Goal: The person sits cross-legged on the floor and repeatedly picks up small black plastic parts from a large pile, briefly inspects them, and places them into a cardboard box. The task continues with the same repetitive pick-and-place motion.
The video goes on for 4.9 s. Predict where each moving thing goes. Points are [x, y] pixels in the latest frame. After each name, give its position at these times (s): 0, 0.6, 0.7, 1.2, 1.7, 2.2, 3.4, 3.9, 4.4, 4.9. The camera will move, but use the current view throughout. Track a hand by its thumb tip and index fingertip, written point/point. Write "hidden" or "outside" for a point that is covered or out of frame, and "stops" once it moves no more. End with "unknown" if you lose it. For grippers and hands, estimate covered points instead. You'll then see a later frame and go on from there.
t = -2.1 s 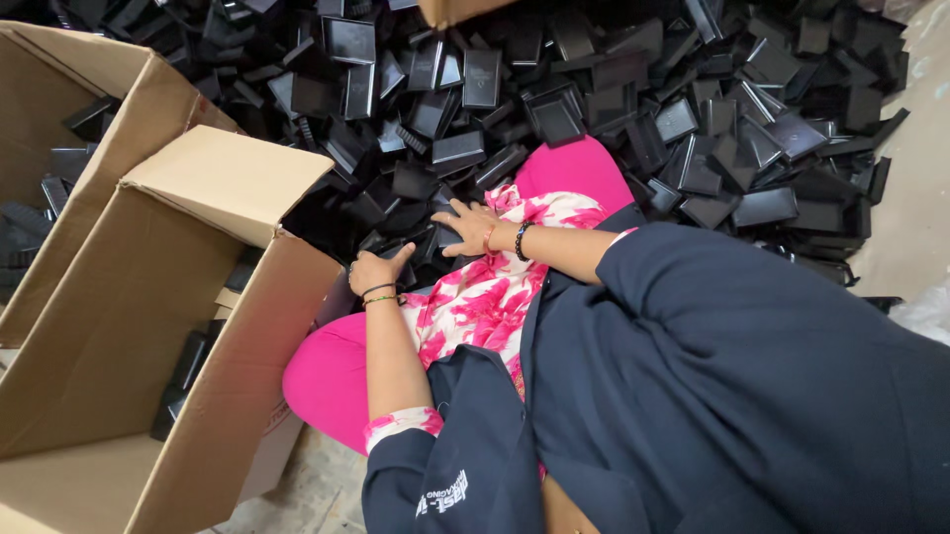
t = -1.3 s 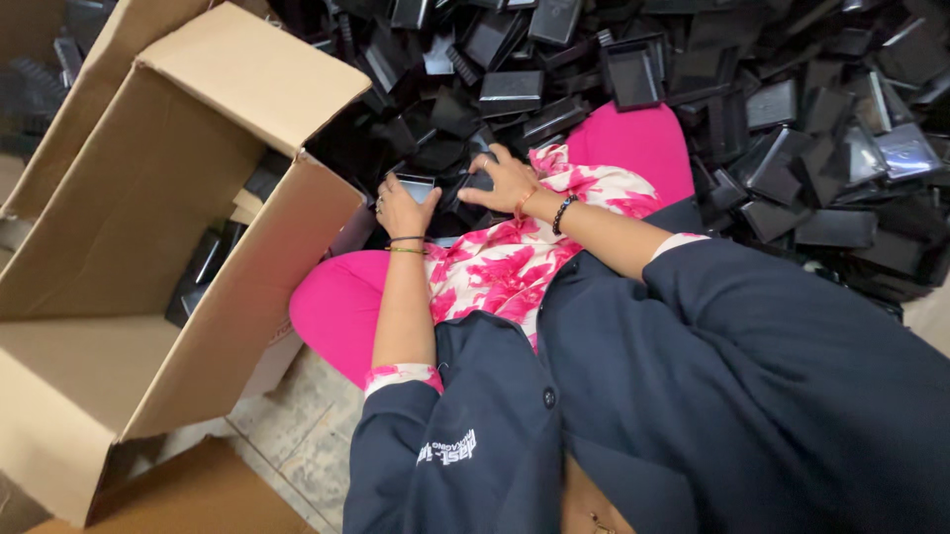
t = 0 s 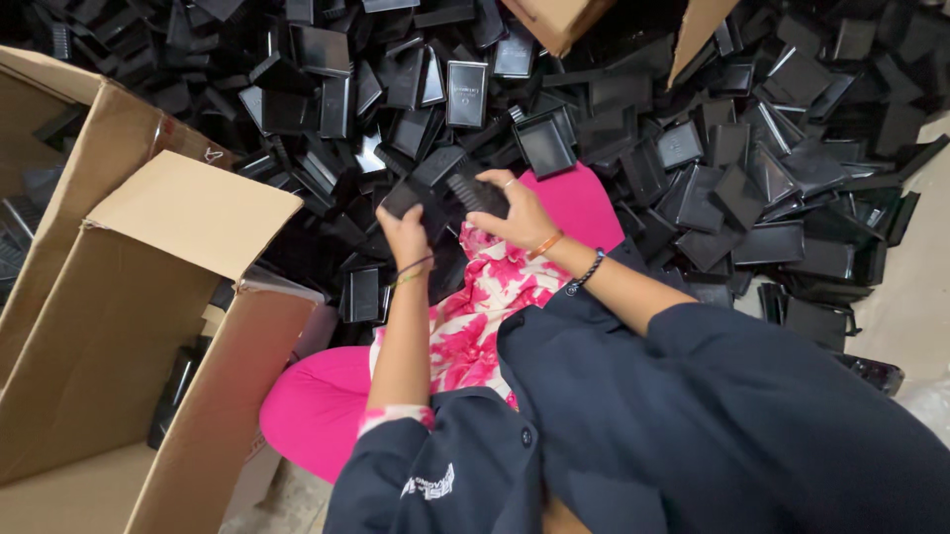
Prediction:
black ribbed plastic case half: [478, 196] [386, 282] [386, 286] [373, 291] [54, 350] hidden hidden hidden hidden hidden
black plastic case half: [413, 208] [371, 287] [368, 291] [365, 299] [46, 361] hidden hidden hidden hidden hidden
black plastic case half: hidden hidden hidden hidden hidden [404, 235] [370, 302] [364, 330] hidden hidden
black ribbed plastic case half: hidden hidden hidden hidden hidden [412, 172] [383, 293] [361, 313] hidden hidden
black plastic case half: hidden hidden hidden hidden hidden hidden hidden hidden [413, 171] [415, 151]
left hand: [418, 200]/[398, 184] [349, 278]/[368, 256] [352, 286]/[354, 265] [331, 295]/[345, 277] [64, 356]/[10, 384] [412, 236]/[385, 229] [328, 289]/[356, 262] [349, 308]/[336, 322] [317, 225]/[289, 217] [367, 132]/[357, 145]
right hand: [473, 219]/[483, 179] [388, 300]/[381, 262] [390, 308]/[383, 271] [393, 307]/[386, 275] [406, 222]/[397, 192] [428, 173]/[407, 145] [399, 321]/[378, 279] [392, 303]/[380, 295] [429, 168]/[419, 166] [426, 167]/[425, 154]

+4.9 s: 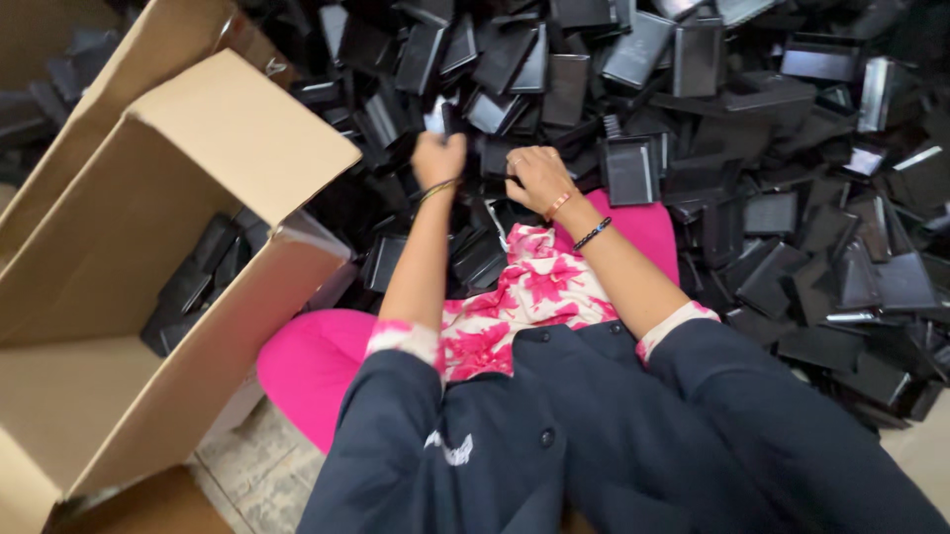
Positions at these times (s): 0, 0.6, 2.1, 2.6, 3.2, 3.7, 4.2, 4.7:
glossy black plastic case half: [442, 119] [408, 259] [416, 265] [427, 270] hidden hidden hidden hidden
black plastic case half: [502, 160] [431, 256] [421, 273] [432, 277] hidden hidden hidden hidden
black ribbed plastic tray: [629, 171] [629, 171] [629, 171] [629, 171] [633, 174] [639, 201] [475, 238] [440, 262]
black plastic case half: hidden hidden hidden hidden hidden [544, 209] [460, 265] [419, 287]
left hand: [458, 122]/[442, 130] [368, 233]/[400, 222] [431, 281]/[418, 269] [436, 284]/[431, 276] [369, 250]/[347, 235] [551, 216]/[547, 198] [435, 241]/[458, 224] [376, 270]/[408, 242]
right hand: [508, 180]/[511, 167] [429, 258]/[430, 230] [444, 276]/[432, 267] [452, 280]/[444, 272] [601, 207]/[624, 174] [617, 213]/[649, 190] [472, 270]/[482, 231] [435, 296]/[437, 258]

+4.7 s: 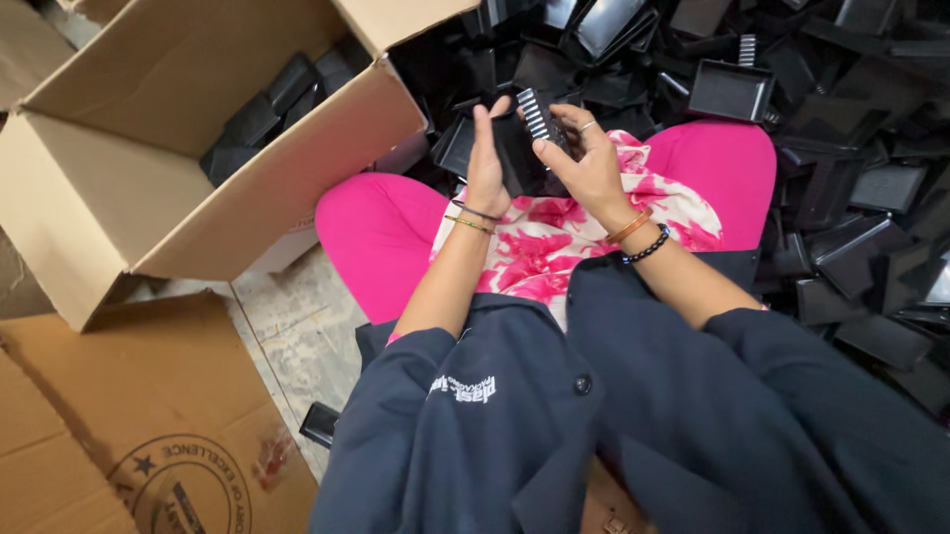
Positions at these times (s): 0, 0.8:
black ribbed plastic tray: [543, 125] [459, 120]
black plastic case half: [512, 148] [466, 143]
left hand: [478, 114]/[513, 98] [463, 127]/[418, 121]
right hand: [538, 149]/[549, 111] [492, 156]/[489, 125]

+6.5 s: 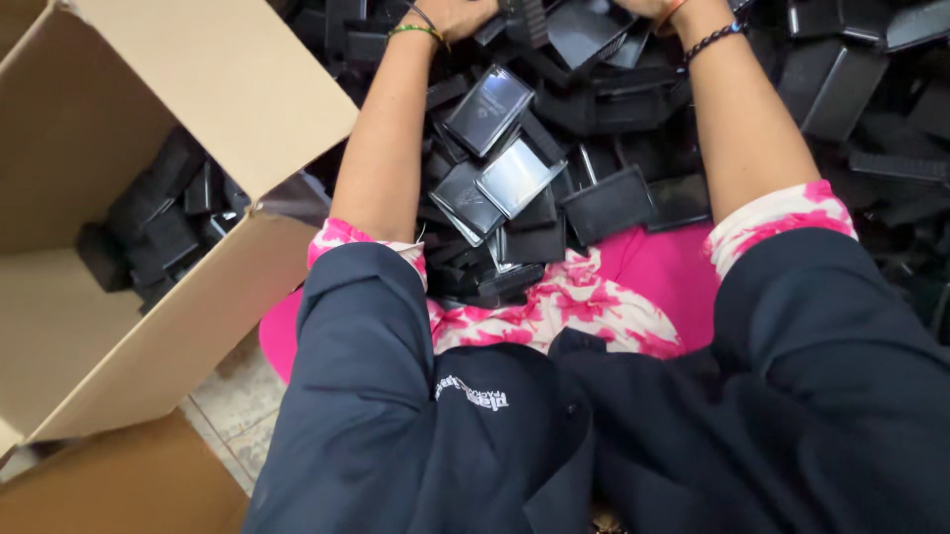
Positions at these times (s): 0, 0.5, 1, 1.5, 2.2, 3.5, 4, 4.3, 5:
black plastic case half: hidden hidden [514, 202] [432, 301] [457, 300] [116, 307] hidden hidden hidden
black ribbed plastic case half: hidden hidden hidden [629, 190] [532, 259] [123, 301] hidden hidden hidden
black ribbed plastic case half: hidden hidden hidden hidden hidden [546, 207] [549, 148] [587, 153] [472, 251]
black plastic case half: hidden hidden hidden hidden hidden [481, 199] [495, 155] [411, 208] [452, 267]

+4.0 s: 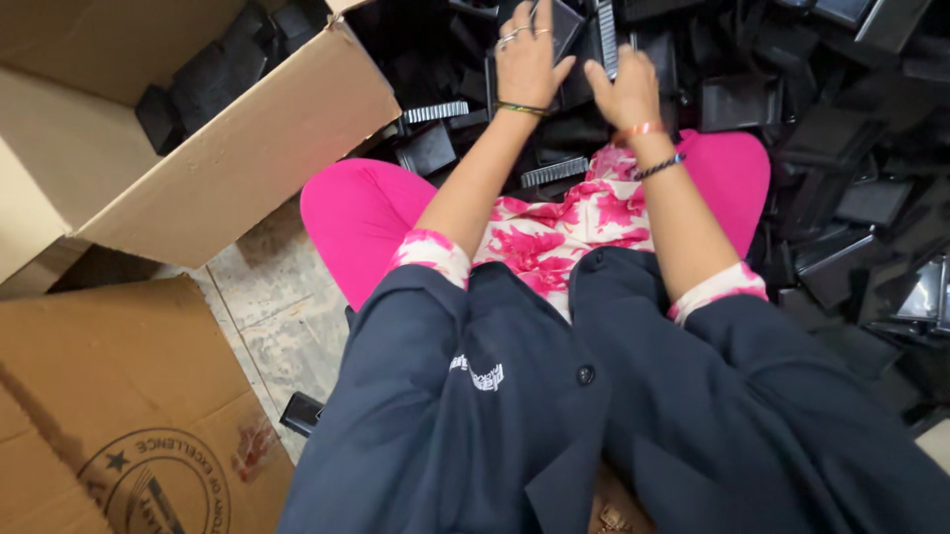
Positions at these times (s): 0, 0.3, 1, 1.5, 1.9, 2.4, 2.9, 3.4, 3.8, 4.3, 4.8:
black ribbed plastic case half: [603, 39] [645, 25] [522, 109] [491, 151] [394, 95] hidden hidden hidden hidden hidden hidden
black plastic case half: [552, 30] [467, 63] [498, 130] [482, 157] [390, 107] hidden hidden hidden hidden hidden hidden
black ribbed plastic case half: [435, 113] [435, 113] [435, 113] [435, 113] [435, 113] [450, 106] [436, 72] [478, 121] [478, 138] [476, 152] hidden
glossy black plastic case half: hidden [584, 67] [584, 67] [584, 67] [584, 67] [583, 59] [607, 51] [506, 109] [503, 141] [476, 144] hidden
left hand: [572, 57]/outside [481, 68]/[452, 27] [468, 90]/[493, 67] [452, 110]/[494, 130] [368, 110]/[339, 126] [451, 104]/[454, 80] [449, 92]/[436, 77] [430, 84]/[469, 59] [425, 102]/[473, 80] [491, 141]/[471, 103] outside
right hand: [585, 56]/[617, 46] [625, 50]/[640, 39] [516, 142]/[531, 90] [497, 186]/[514, 135] [503, 157]/[513, 117] [558, 97]/[591, 51] [590, 89]/[621, 36] [514, 157]/[522, 105] [508, 180]/[510, 132] [487, 199]/[489, 149] [532, 61]/[554, 43]

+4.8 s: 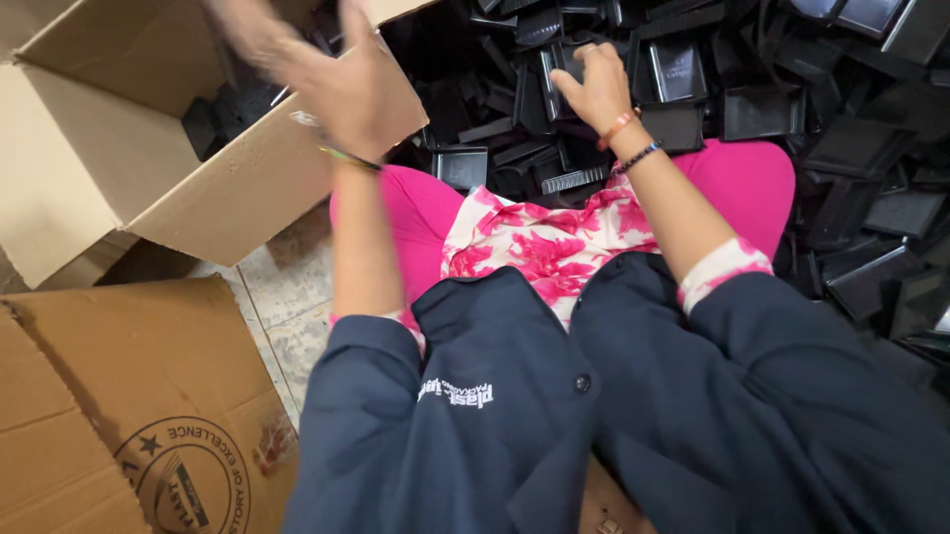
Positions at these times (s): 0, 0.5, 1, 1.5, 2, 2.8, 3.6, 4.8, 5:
black plastic case half: [579, 71] [613, 115] [538, 159] [534, 158] [523, 160] [496, 168] hidden hidden hidden
black plastic case half: hidden hidden [669, 84] [550, 159] [538, 156] [503, 175] hidden hidden hidden
black plastic case half: hidden hidden hidden hidden hidden hidden outside [516, 126] [517, 140]
black plastic case half: hidden hidden hidden hidden hidden hidden [583, 87] [533, 129] [533, 145]
left hand: [365, 15]/[285, 15] [598, 129]/[608, 98] [509, 136]/[530, 122] [510, 129]/[532, 107] [486, 116]/[524, 103] [503, 159]/[493, 112] outside [486, 110]/[509, 86] [500, 123]/[513, 101]
right hand: [550, 74]/[573, 56] [696, 78]/[699, 61] [643, 107]/[685, 67] [533, 175]/[553, 133] [532, 188]/[537, 141] [520, 184]/[517, 170] [563, 111]/[596, 86] [528, 167]/[537, 113] [523, 176]/[536, 120]

